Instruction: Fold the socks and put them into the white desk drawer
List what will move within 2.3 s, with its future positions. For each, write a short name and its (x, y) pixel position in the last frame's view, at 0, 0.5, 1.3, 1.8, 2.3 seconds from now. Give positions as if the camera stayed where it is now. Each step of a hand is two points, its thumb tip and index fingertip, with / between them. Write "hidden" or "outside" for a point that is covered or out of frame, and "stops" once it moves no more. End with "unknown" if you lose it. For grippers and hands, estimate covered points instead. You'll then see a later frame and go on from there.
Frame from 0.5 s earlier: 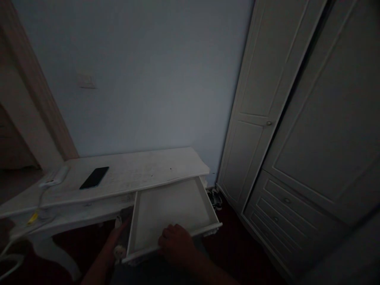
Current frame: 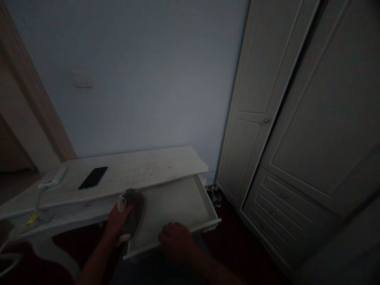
gray and white cloth: (130, 214) hidden hidden (164, 230) (187, 221)
right hand: (157, 253)/(162, 241) (156, 253)/(162, 242) (211, 225)/(213, 213) (213, 225)/(211, 215) (212, 225)/(215, 221)

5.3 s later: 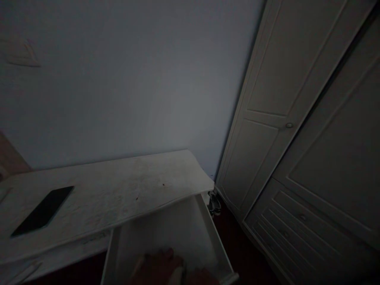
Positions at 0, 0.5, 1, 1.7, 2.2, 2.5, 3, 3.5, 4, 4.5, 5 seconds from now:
gray and white cloth: (173, 272) (164, 233) (188, 262) (133, 247) (129, 244) (126, 265) (165, 255) (126, 250) (181, 229) (130, 248) (181, 219)
left hand: (169, 278)/(180, 264) (165, 235)/(170, 212) (186, 284)/(191, 254) unknown

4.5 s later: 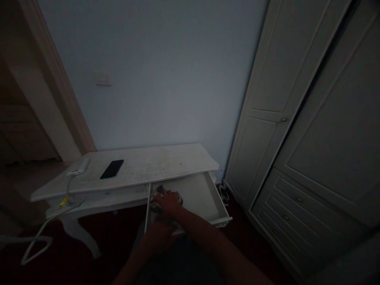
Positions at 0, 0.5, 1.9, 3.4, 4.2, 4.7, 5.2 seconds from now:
gray and white cloth: (159, 201) (193, 190) (163, 212) (189, 196) (191, 196) (160, 207) (188, 188)
right hand: (156, 218)/(155, 197) (192, 194)/(190, 183) (166, 223)/(161, 217) (189, 201)/(186, 190) (195, 205)/(189, 192) (161, 225)/(157, 208) (187, 193)/(187, 182)

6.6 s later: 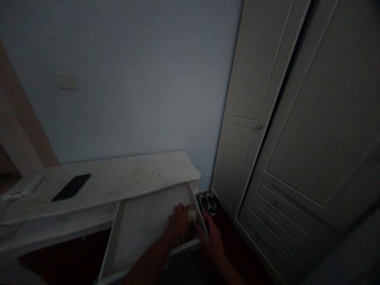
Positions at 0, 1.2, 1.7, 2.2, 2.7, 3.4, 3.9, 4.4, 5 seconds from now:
gray and white cloth: (191, 219) (127, 250) (133, 250) (139, 250) (145, 250) (162, 250) (119, 234) (126, 217) (124, 228)
left hand: (189, 223)/(189, 209) (128, 256)/(136, 243) unknown
right hand: (198, 226)/(201, 212) (201, 225)/(201, 217) (201, 224)/(200, 217) (202, 225)/(200, 217) (201, 224)/(200, 217) (206, 223)/(199, 216) stops

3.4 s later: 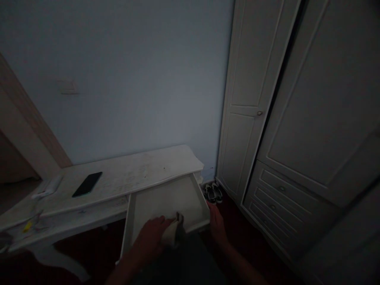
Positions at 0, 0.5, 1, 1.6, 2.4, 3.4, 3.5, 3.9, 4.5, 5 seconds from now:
gray and white cloth: (172, 233) (133, 221) (138, 207) (137, 216) (133, 229) (181, 235) (166, 239) (134, 229) (133, 227) (136, 199)
left hand: (162, 245)/(172, 222) (133, 224)/(130, 211) (131, 213)/(138, 199) (131, 221)/(136, 208) (131, 234)/(139, 224) (171, 244)/(185, 224) (153, 251)/(170, 228) (120, 242)/(133, 219) (123, 239)/(129, 217) (130, 205)/(135, 192)

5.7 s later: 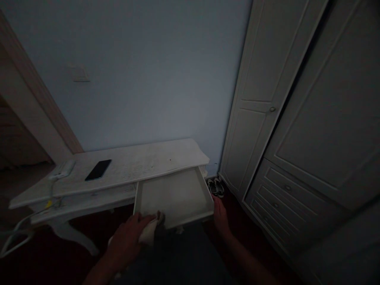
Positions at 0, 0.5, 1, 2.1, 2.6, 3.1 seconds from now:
gray and white cloth: (148, 230) (225, 217) (214, 185) (205, 171) (208, 177) (209, 190)
left hand: (139, 240)/(153, 218) (219, 220)/(224, 203) (214, 181)/(215, 181) (176, 226)/(177, 218) (177, 226)/(178, 223) (179, 228)/(179, 221)

